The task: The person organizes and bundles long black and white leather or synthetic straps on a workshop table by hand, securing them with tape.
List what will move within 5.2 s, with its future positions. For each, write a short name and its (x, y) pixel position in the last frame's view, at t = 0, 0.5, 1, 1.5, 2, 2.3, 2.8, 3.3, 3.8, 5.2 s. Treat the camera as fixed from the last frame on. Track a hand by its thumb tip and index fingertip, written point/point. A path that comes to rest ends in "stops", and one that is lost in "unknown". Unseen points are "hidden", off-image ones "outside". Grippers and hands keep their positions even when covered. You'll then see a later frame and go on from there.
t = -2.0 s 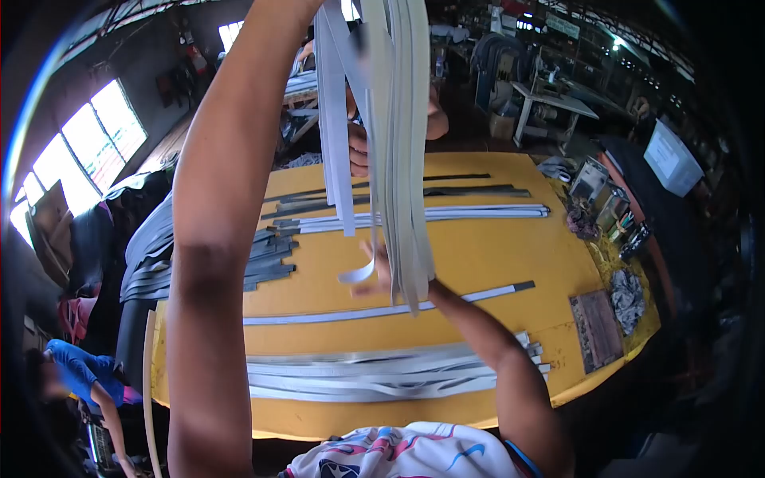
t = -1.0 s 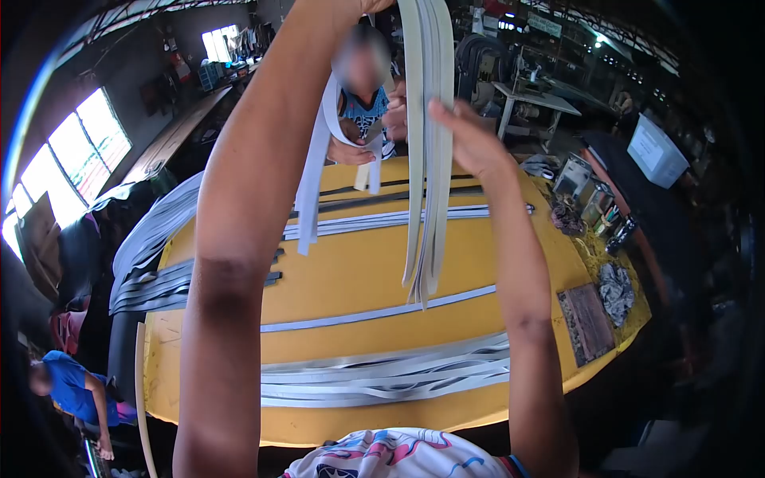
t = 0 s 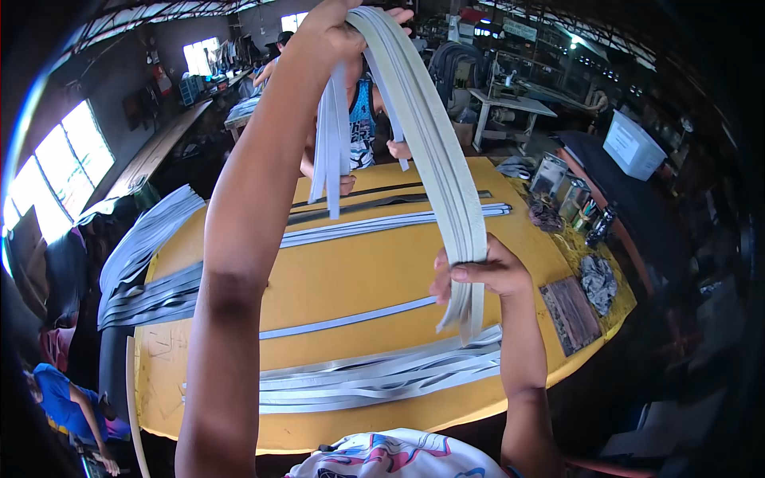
small bundle of cream straps: (406, 90) (463, 94) (471, 168) (346, 212) (284, 322) (289, 336) (293, 353) (332, 298) (386, 271) (391, 260)
left hand: outside/(371, 1) outside/(394, 15) (316, 74)/(342, 67) (170, 173)/(188, 160) (145, 307)/(153, 293) (156, 331)/(161, 316) (170, 338)/(171, 325) (183, 279)/(183, 266) (255, 252)/(256, 241) (222, 278)/(214, 273)
right hand: (458, 274)/(441, 262) (563, 333)/(536, 305) (604, 428)/(582, 410) (526, 375)/(516, 357) (441, 351)/(441, 349) (428, 338)/(430, 338) (426, 321)/(429, 324) (456, 265)/(467, 266) (485, 235)/(498, 235) (496, 225)/(499, 219)

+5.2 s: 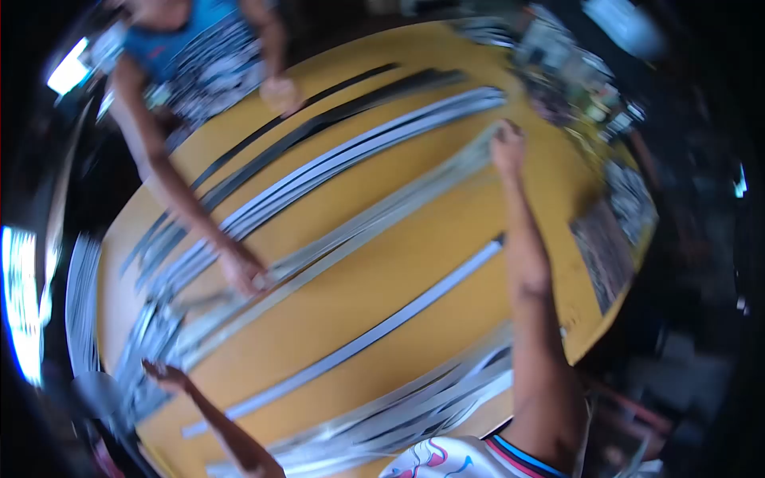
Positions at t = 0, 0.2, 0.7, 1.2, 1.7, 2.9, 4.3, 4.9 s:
small bundle of cream straps: (341, 239) (307, 230) stops
left hand: (154, 360)/(144, 357) (175, 312)/(161, 301) (181, 306)/(164, 312) (218, 406)/(198, 398) (296, 477)/(277, 472) (315, 465)/(287, 462) outside/(233, 476) (231, 468)/(224, 476)
right hand: (499, 132)/(501, 120) (516, 156)/(521, 148) (504, 142)/(504, 145) (525, 250)/(534, 236) (471, 431)/(472, 425) (534, 367)/(560, 359) (202, 429)/(200, 422) (453, 439)/(454, 431)

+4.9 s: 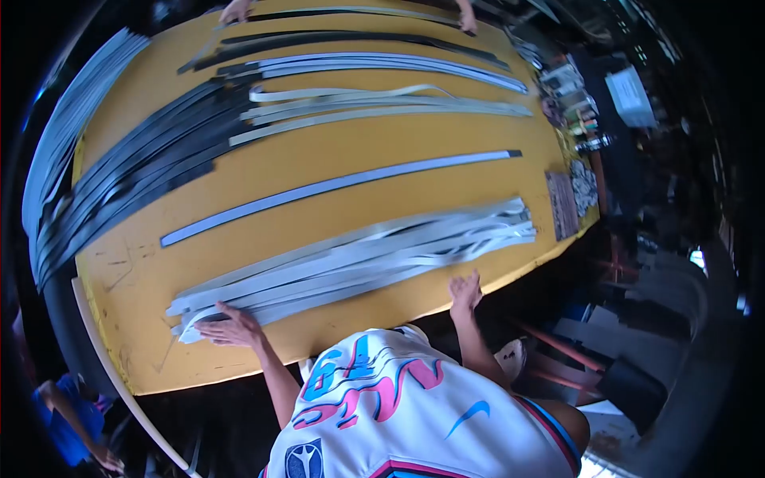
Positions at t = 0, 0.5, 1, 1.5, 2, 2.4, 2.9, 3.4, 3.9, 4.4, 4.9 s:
large bundle of white straps: (359, 263) (365, 248) (376, 242) (366, 231) (345, 231) (314, 243) stops
left hand: (218, 300)/(195, 322) (208, 308)/(191, 322) (214, 301)/(195, 316) (216, 278)/(196, 293) (194, 279)/(179, 289) (195, 286)/(176, 293) (196, 304)/(175, 312) (186, 303)/(172, 303) (186, 307)/(162, 311) (183, 299)/(167, 295) (181, 303)/(162, 303)
right hand: (475, 269)/(465, 276) (482, 231)/(479, 240) (484, 226)/(489, 227) (486, 206)/(481, 206) (495, 196)/(486, 195) (471, 170)/(471, 175) (178, 301)/(174, 296) (176, 300)/(172, 297) (175, 307)/(164, 294) (150, 174)/(146, 170) (192, 133)/(184, 122)

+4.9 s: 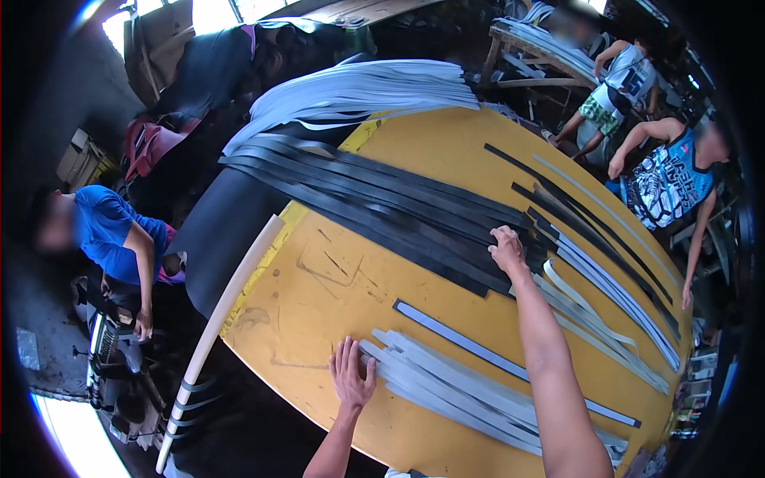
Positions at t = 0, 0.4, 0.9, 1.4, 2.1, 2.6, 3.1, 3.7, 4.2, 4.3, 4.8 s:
single black strap: hidden (429, 212) (435, 206) (434, 202) (419, 201) (472, 304) (435, 460) outside (450, 415) stops
left hand: (372, 361)/(354, 343) (369, 363)/(350, 345) (468, 246)/(471, 237) (510, 264)/(508, 243) (342, 175)/(353, 166) (297, 183)/(304, 178) (264, 332)/(270, 320) (360, 422)/(337, 409) (426, 457)/(427, 439) (424, 454)/(423, 436) (427, 456)/(419, 436)
right hand: (490, 247)/(490, 231) (496, 241)/(496, 225) (487, 221)/(486, 200) (497, 213)/(498, 202) (530, 254)/(532, 227) (618, 431)/(625, 412) outside outside outside outside outside

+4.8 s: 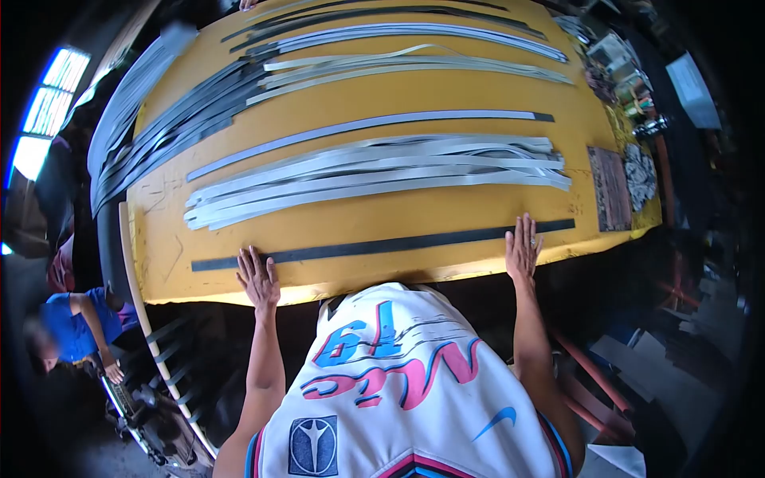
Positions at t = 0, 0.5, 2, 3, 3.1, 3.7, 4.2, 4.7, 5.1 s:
single white strap: hidden hidden hidden (442, 154) (440, 157) (352, 195) (278, 267) (402, 363) (356, 392)
left hand: (270, 260)/(250, 247) (248, 273)/(230, 265) (332, 261)/(324, 241) (392, 175)/(404, 178) (365, 165)/(379, 164) (191, 208)/(193, 195) (139, 258)/(137, 249) (409, 428)/(417, 430) (377, 461)/(393, 460)
right hand: (509, 234)/(520, 218) (439, 247)/(444, 230) (485, 205)/(490, 195) (568, 162)/(560, 142) (580, 169)/(572, 148) (642, 225)/(630, 193) (600, 328)/(599, 312) (439, 396)/(409, 390) (447, 416)/(434, 418)

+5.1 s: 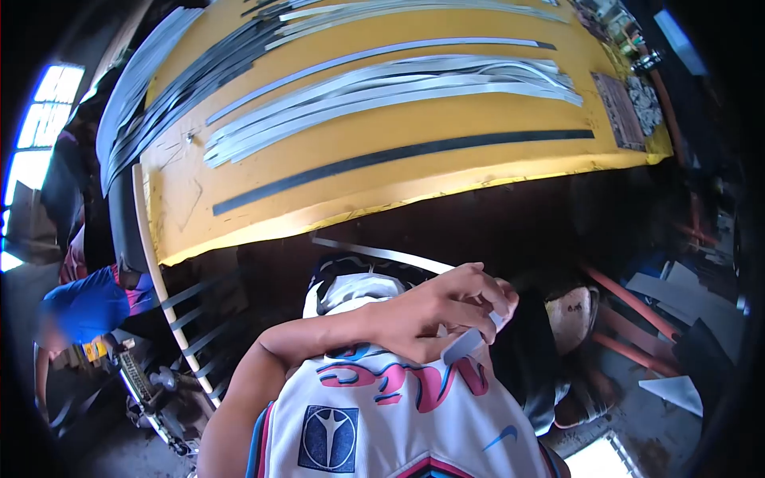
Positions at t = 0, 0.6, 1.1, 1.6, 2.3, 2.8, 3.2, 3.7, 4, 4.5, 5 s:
single white strap: (418, 262) (303, 258) (251, 184) (250, 193) (252, 194) stops
left hand: (464, 345)/(485, 338) (257, 245)/(260, 233) (201, 221)/(196, 208) (209, 219)/(202, 204) (210, 216)/(207, 205) (210, 219)/(206, 205) (209, 218)/(204, 202) (206, 216)/(203, 203) (206, 219)/(204, 206) (210, 216)/(207, 204) (217, 214)/(213, 203)
right hand: (525, 296)/(513, 297) (330, 297)/(330, 278) (218, 197)/(222, 191) (227, 203)/(235, 200) (236, 201)/(241, 198) stops

